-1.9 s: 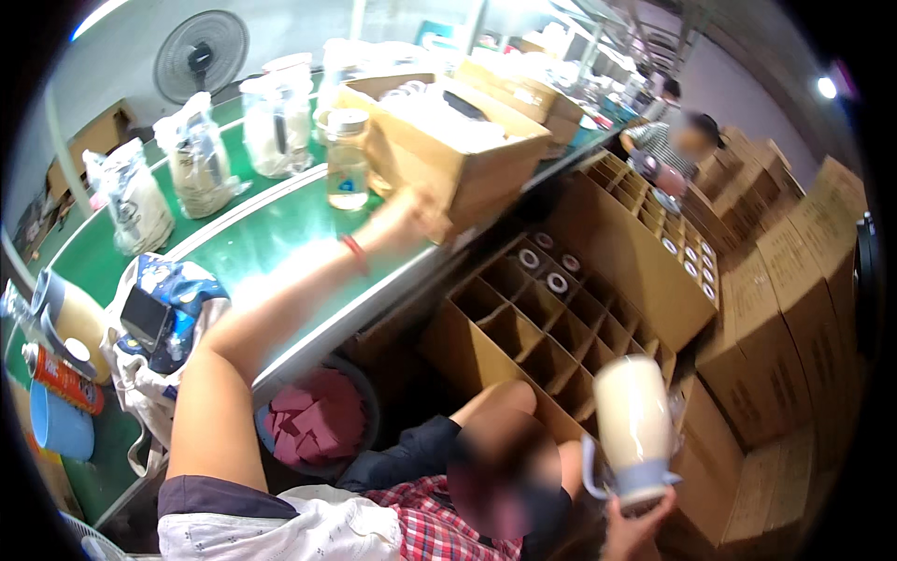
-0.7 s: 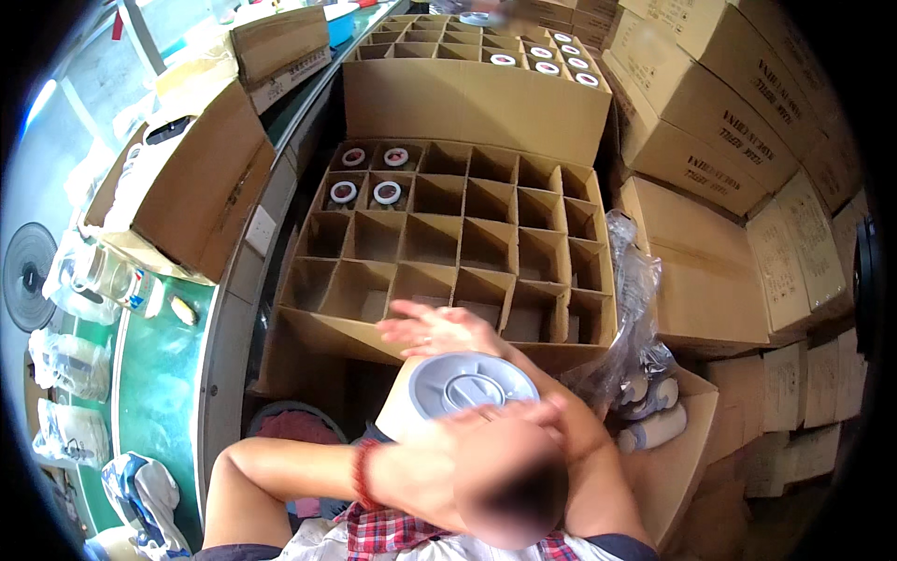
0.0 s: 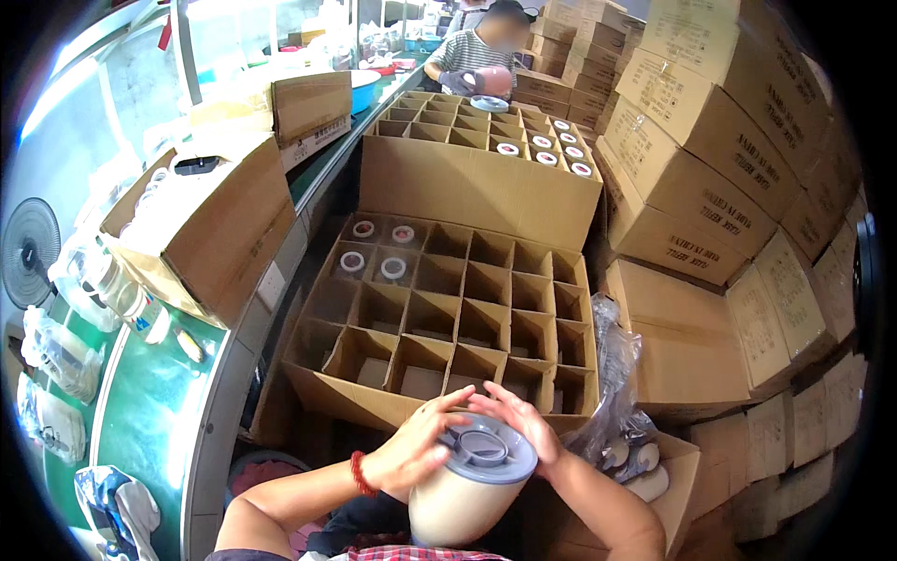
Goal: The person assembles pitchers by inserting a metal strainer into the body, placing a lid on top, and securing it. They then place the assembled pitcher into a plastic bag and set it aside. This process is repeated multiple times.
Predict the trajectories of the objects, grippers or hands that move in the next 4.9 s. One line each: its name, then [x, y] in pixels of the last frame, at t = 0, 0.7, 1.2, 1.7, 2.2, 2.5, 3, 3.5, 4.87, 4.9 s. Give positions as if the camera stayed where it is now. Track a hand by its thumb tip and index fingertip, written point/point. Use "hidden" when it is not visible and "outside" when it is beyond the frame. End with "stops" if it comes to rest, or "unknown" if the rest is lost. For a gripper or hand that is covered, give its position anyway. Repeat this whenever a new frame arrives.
cream pitcher body: [460, 502] [451, 476] stops
round gray screw lid: [484, 447] [470, 445] [410, 369] [315, 334] [334, 296] [351, 315] [369, 316] [385, 326] [388, 345] [388, 346]
silver glass flask liner: [392, 271] [392, 271] [392, 271] [396, 278] [401, 251] [433, 313] [455, 357] [462, 379] [452, 421] [452, 420]
left hand: [446, 455]/[470, 420] [428, 418]/[460, 387] [372, 373]/[374, 360] [344, 345]/[370, 342] [358, 299]/[388, 296] [378, 310]/[424, 301] [395, 322]/[437, 324] [432, 356]/[451, 345] [360, 375]/[363, 354] [360, 375]/[363, 354]
right hand: [511, 400]/[479, 387] [545, 408]/[516, 396] [448, 345]/[416, 350] [399, 290]/[397, 280] [418, 270]/[420, 254] [440, 360]/[423, 330] [487, 337]/[496, 304] [476, 369]/[472, 341] [462, 436]/[460, 413] [462, 436]/[461, 415]

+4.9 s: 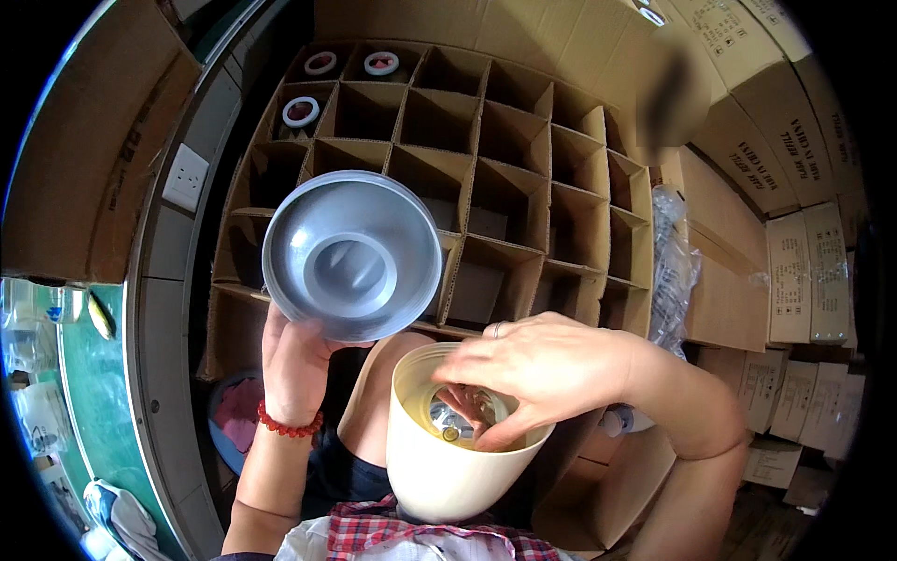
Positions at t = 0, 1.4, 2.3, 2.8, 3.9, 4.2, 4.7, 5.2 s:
cream pitcher body: [460, 456] [460, 456] [458, 460] [454, 465] [471, 469] [448, 476] [453, 464] [469, 479]
round gray screw lid: [352, 257] [454, 359] [489, 412] [484, 429] [518, 416] [474, 431] [493, 419] [541, 423]
left hand: [308, 318]/[312, 274] [396, 423]/[387, 368] [407, 399]/[441, 397] [400, 392]/[430, 408] [473, 437]/[506, 394] [406, 387]/[450, 396] [456, 448]/[470, 436] [538, 473]/[545, 449]
right hand: [478, 445]/[476, 389] [499, 421]/[561, 327] [568, 422]/[538, 407] [541, 470]/[526, 448] [579, 336]/[510, 339] [537, 483]/[517, 417] [556, 378]/[499, 369] [551, 320]/[482, 352]

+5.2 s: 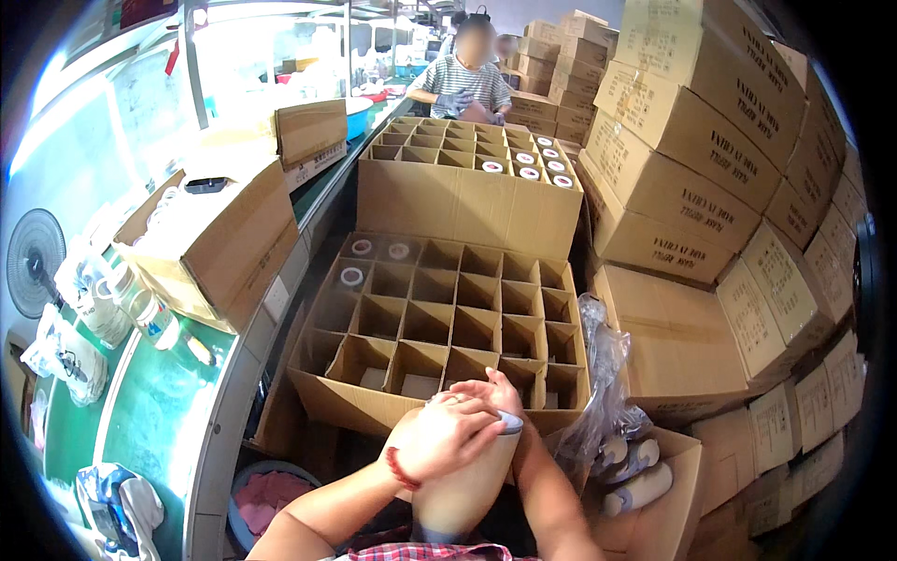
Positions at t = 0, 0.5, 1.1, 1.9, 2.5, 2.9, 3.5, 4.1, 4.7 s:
cream pitcher body: [460, 491] [459, 493] [461, 490] [439, 480] [445, 474] [473, 475] [477, 471] [464, 466] [448, 519]
round gray screw lid: [493, 419] [478, 413] [478, 415] [461, 422] [453, 426] [491, 421] [491, 423] [488, 428] [479, 516]
left hand: [490, 430]/[494, 424] [497, 431]/[497, 421] [500, 422]/[502, 409] [423, 415]/[437, 420] [419, 414]/[436, 425] [486, 430]/[491, 421] [479, 426]/[484, 415] [446, 414]/[459, 420] [471, 437]/[494, 440]
right hand: [491, 370]/[454, 388] [494, 371]/[454, 383] [497, 371]/[453, 380] [514, 404]/[484, 399] [500, 413]/[480, 399] [503, 366]/[456, 374] [493, 365]/[448, 372] [505, 394]/[473, 402] [485, 518]/[477, 486]

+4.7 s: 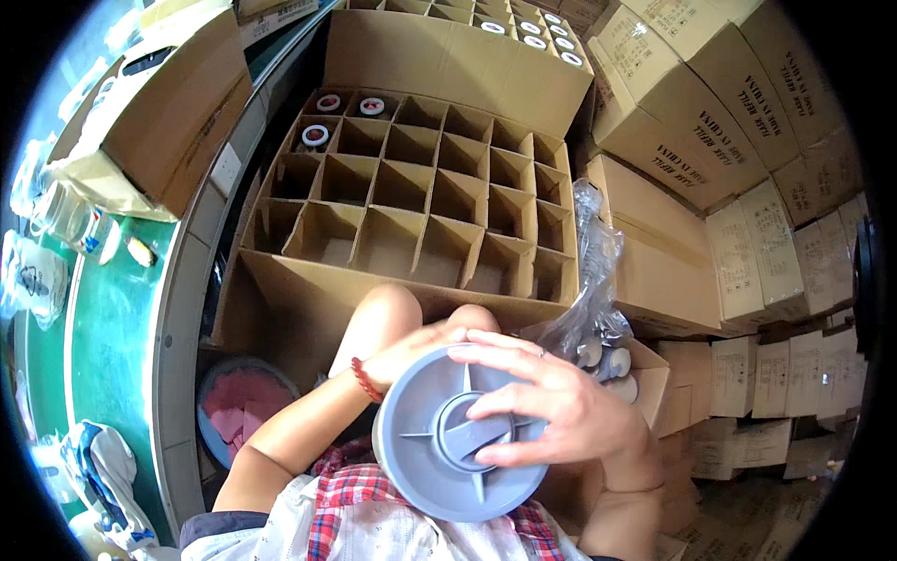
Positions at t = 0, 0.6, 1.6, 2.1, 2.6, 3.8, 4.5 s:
cream pitcher body: [435, 442] [462, 421] [454, 439] [431, 377] [427, 377] [420, 390] [380, 355]
round gray screw lid: [465, 432] [530, 410] [523, 437] [460, 290] [451, 304] [447, 312] [376, 263]
clear plastic bag: hidden [586, 326] [586, 326] [567, 329] [584, 297] [438, 297] [391, 352]
left hand: [460, 334]/[485, 337] [447, 471]/[425, 441] [438, 512]/[433, 480] [360, 366]/[350, 372] [369, 294]/[360, 258] [323, 364]/[327, 359] [322, 423]/[336, 409]
right hand: [488, 458]/[482, 417] [531, 391]/[530, 403] [530, 431]/[523, 436] [529, 372]/[553, 357] [556, 310]/[554, 306] [457, 430]/[459, 417] [577, 407]/[577, 421]

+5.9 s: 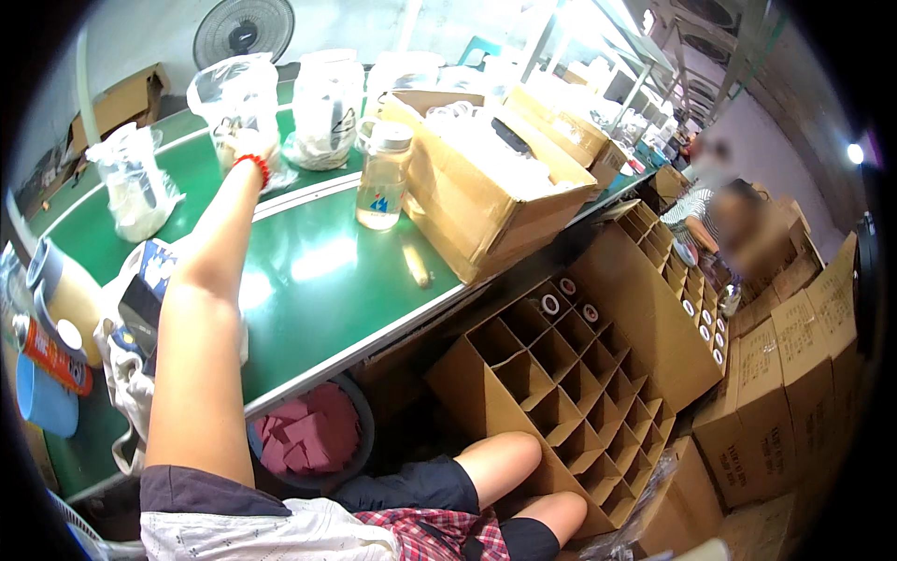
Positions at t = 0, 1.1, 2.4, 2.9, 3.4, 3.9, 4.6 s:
cream pitcher body: [241, 115] [397, 159] stops
clear plastic bag: [238, 109] [395, 153] stops
cream pitcher body: [705, 553] [538, 530] [526, 487] [532, 513] stops
round gray screw lid: hidden [586, 505] [589, 487] [607, 470] [637, 421] [627, 399] [620, 390]
left hand: [288, 127]/[270, 133] [592, 463]/[589, 491] outside/[646, 532] [613, 456]/[604, 449] [626, 410]/[613, 414] [620, 400]/[607, 401] [610, 409]/[605, 405]
right hand: [589, 529]/[616, 531] [624, 510]/[614, 491] [593, 430]/[564, 426] [639, 464]/[612, 447] [617, 460]/[653, 426] [617, 446]/[645, 417] [610, 418]/[636, 391]

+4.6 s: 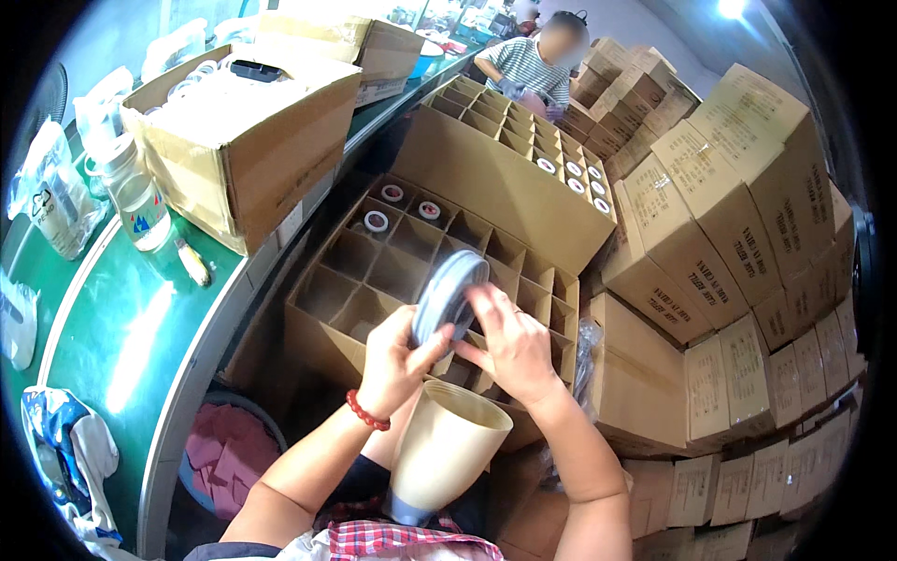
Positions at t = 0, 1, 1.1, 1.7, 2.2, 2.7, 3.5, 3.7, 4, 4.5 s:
round gray screw lid: [448, 300] [360, 303] [362, 297] [374, 279] [409, 299] [365, 309] [307, 328] [303, 323] [331, 333] [360, 328]
silver glass flask liner: [429, 212] [436, 209] [450, 194] [458, 306] [473, 356] [472, 383] [456, 411] [469, 404] [463, 406] [462, 409]
left hand: [445, 330]/[437, 324] [392, 306]/[412, 308] [393, 297]/[417, 300] [412, 279]/[453, 285] [447, 308]/[475, 323] [398, 324]/[425, 322] [337, 346]/[361, 344] [330, 347]/[349, 343] [317, 347]/[326, 339] [334, 350]/[336, 329]
right hand: [451, 339]/[472, 292] [441, 210]/[449, 211] [458, 196]/[468, 194] [482, 371]/[499, 325] [504, 327]/[489, 319] [478, 409]/[478, 362] [461, 427]/[468, 402] [475, 421]/[476, 402] [454, 408]/[478, 401] [461, 420]/[469, 407]

